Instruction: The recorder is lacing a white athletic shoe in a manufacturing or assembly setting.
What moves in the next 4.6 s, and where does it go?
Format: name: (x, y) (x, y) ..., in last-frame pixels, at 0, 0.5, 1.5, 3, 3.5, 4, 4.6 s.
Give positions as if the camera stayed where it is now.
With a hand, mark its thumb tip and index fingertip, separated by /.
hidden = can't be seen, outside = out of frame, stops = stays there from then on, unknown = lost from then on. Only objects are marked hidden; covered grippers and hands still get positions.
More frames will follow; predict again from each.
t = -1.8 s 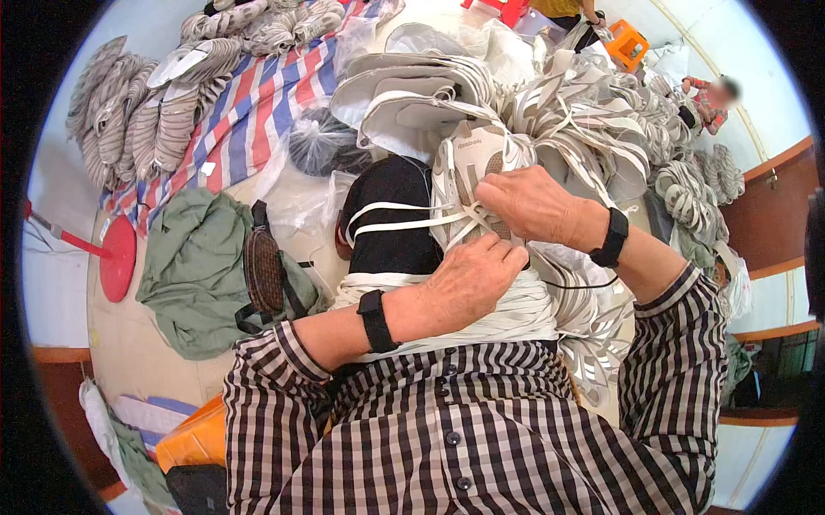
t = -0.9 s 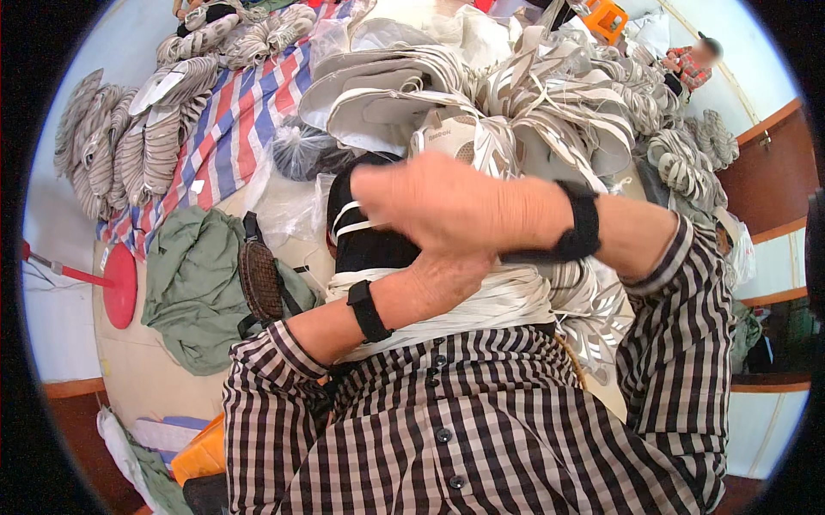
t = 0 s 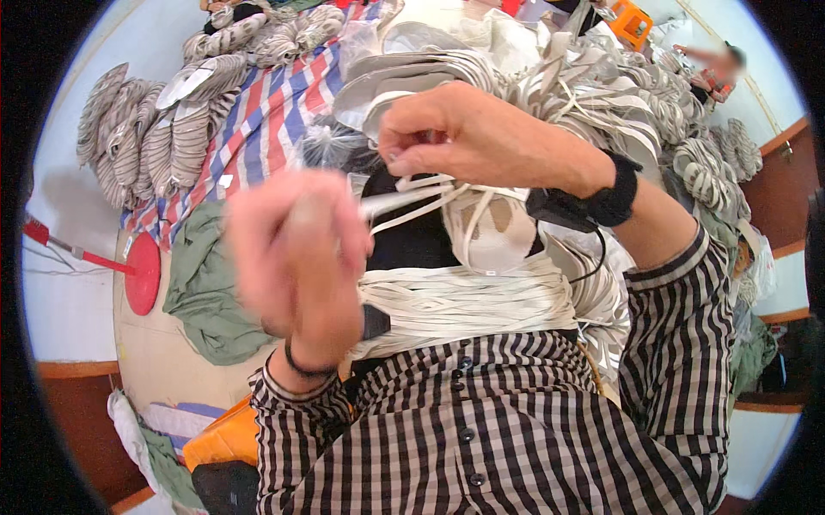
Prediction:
white and beige shoe upper: (494, 210) (494, 210) (497, 194) (486, 195) (501, 212) (501, 212) (494, 189)
flat white shoelace: (415, 196) (426, 194) (433, 199) hidden (430, 169) (405, 68) (388, 116)
left hand: (323, 169)/(341, 177) (385, 95)/(406, 105) (327, 120)/(340, 118) unknown
right hand: (397, 166)/(403, 149) (407, 121)/(410, 110) (529, 273)/(532, 263) (462, 160)/(444, 141) (376, 36)/outside (460, 107)/(460, 149) (378, 72)/(392, 84)

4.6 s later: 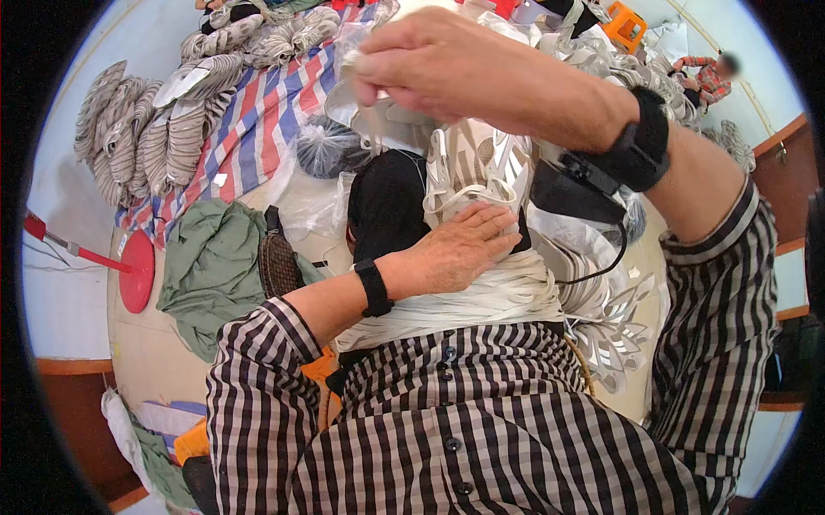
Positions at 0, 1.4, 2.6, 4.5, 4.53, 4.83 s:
flat white shoelace: (371, 109) (428, 49) (482, 84) (467, 174) stops
left hand: (492, 261)/(517, 235) (444, 194)/(453, 190) (393, 135)/(402, 146) (460, 244)/(475, 221) (460, 243)/(475, 221) (425, 212)/(429, 201)
right hand: (362, 69)/(376, 80) outside outside (515, 202)/(516, 197) (516, 203)/(518, 197) (525, 191)/(521, 184)

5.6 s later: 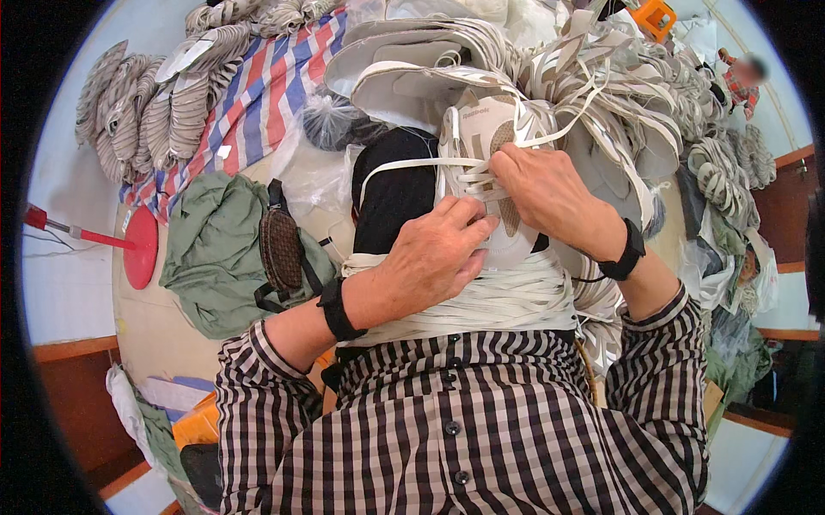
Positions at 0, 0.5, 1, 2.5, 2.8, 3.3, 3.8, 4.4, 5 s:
left hand: (472, 256)/(491, 223) (466, 266)/(498, 224) (474, 256)/(506, 222) (470, 261)/(506, 224) (468, 262)/(506, 224) (470, 262)/(503, 223) (431, 178)/(435, 173) (359, 176)/(360, 197) (365, 157)/(373, 143)
right hand: (504, 188)/(503, 172) (525, 176)/(518, 162) (519, 187)/(517, 171) (523, 194)/(515, 186) (523, 188)/(519, 178) (522, 164)/(523, 153) (523, 184)/(531, 186) (514, 187)/(521, 187) (524, 157)/(523, 146)

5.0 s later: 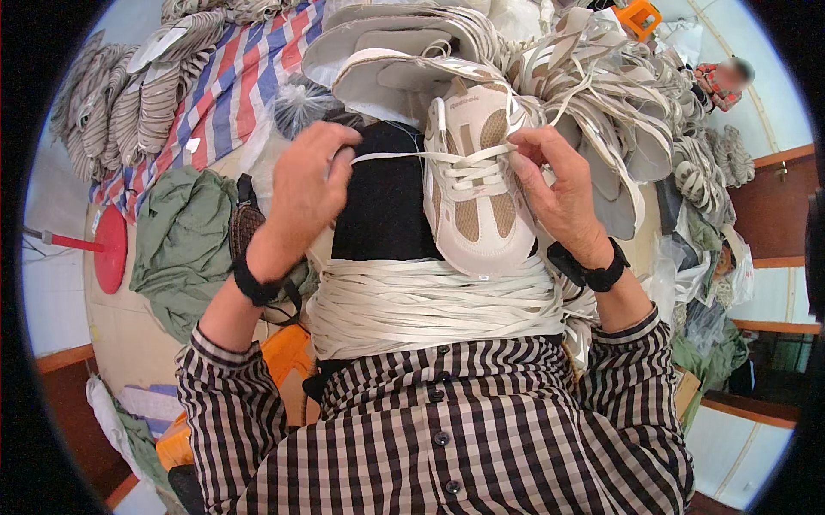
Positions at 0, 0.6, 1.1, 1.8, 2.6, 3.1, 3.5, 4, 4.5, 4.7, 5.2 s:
left hand: (344, 152)/(353, 137) (441, 239)/(472, 201) (444, 244)/(474, 200) (435, 226)/(465, 179) (430, 230)/(464, 181) (431, 229)/(465, 183) (433, 229)/(472, 180) (403, 196)/(424, 154) (402, 157)/(411, 143) (450, 136)/(459, 96) (461, 116)/(455, 107)
right hand: (517, 156)/(517, 145) (494, 184)/(496, 171) (496, 176)/(502, 168) (508, 178)/(505, 166) (496, 176)/(508, 159) (492, 176)/(509, 165) (503, 173)/(513, 165) (498, 159)/(495, 145) (551, 133)/(541, 110) (516, 101)/(501, 84) (515, 103)/(505, 116)

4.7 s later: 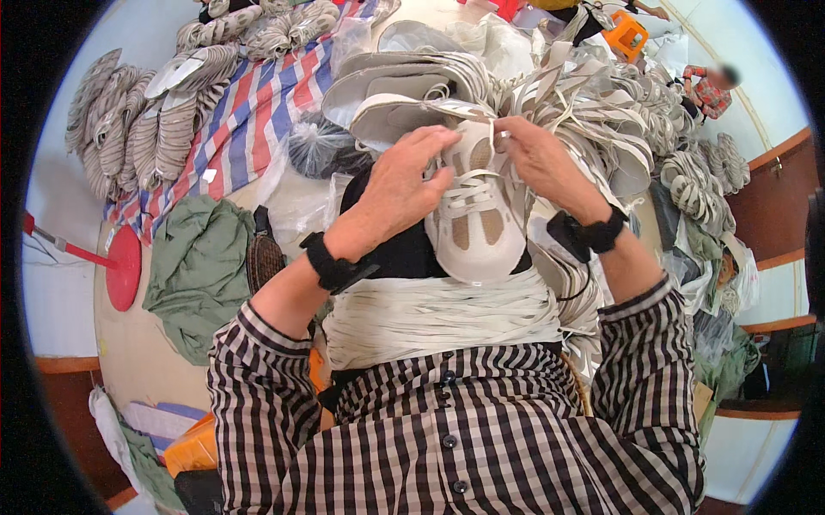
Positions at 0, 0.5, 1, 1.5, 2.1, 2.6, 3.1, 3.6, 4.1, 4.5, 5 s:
flat white shoelace: (470, 180) (470, 180) (470, 180) (470, 180) (465, 184) (464, 180) (474, 179) (473, 182) (485, 198) (488, 202) (458, 182)
left hand: (450, 169)/(456, 134) (459, 151)/(454, 144) (473, 146)/(449, 136) (438, 144)/(434, 128) (392, 191)/(392, 187) (287, 206)/(294, 205) (414, 208)/(420, 180) (270, 207)/(273, 199) (120, 268)/(120, 268) (113, 290)/(114, 292) (168, 224)/(168, 214)
right hand: (505, 135)/(492, 121) (505, 137)/(498, 149) (486, 158)/(495, 133) (488, 161)/(497, 136) (514, 191)/(515, 179) (660, 174)/(646, 158) (751, 197)/(749, 183) (761, 259)/(761, 253) (766, 285)/(768, 274) (779, 261)/(779, 249) (511, 166)/(514, 164)

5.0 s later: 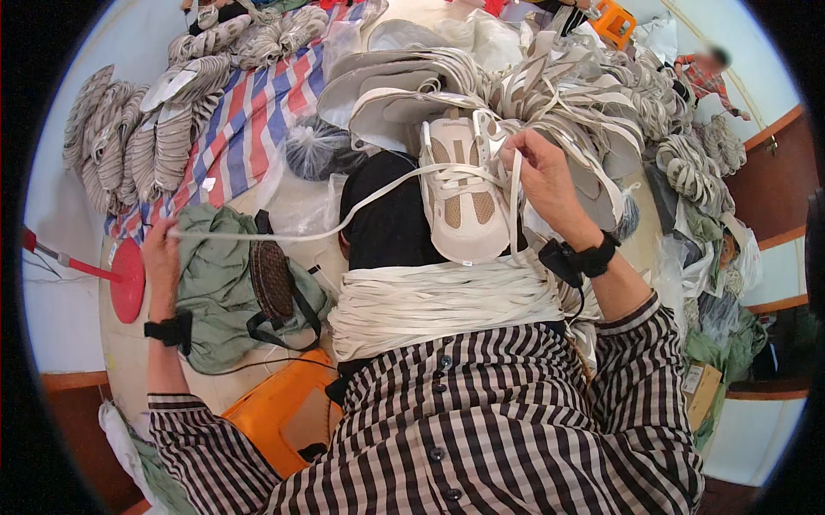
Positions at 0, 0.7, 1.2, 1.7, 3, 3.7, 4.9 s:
flat white shoelace: (451, 170) (459, 176) (459, 177) (462, 180) (473, 192) (464, 184) (467, 192)
left hand: (171, 231)/(171, 221) (412, 170)/(416, 168) (416, 175)/(422, 171) (421, 177)/(429, 172) (429, 179)/(437, 168) (433, 175)/(443, 159) (439, 171)/(429, 171)
right hand: (503, 152)/(505, 151) (495, 157)/(500, 151) (500, 158)/(496, 155) (499, 160)/(503, 156) (503, 171)/(500, 163) (490, 158)/(486, 143) (495, 162)/(500, 163)

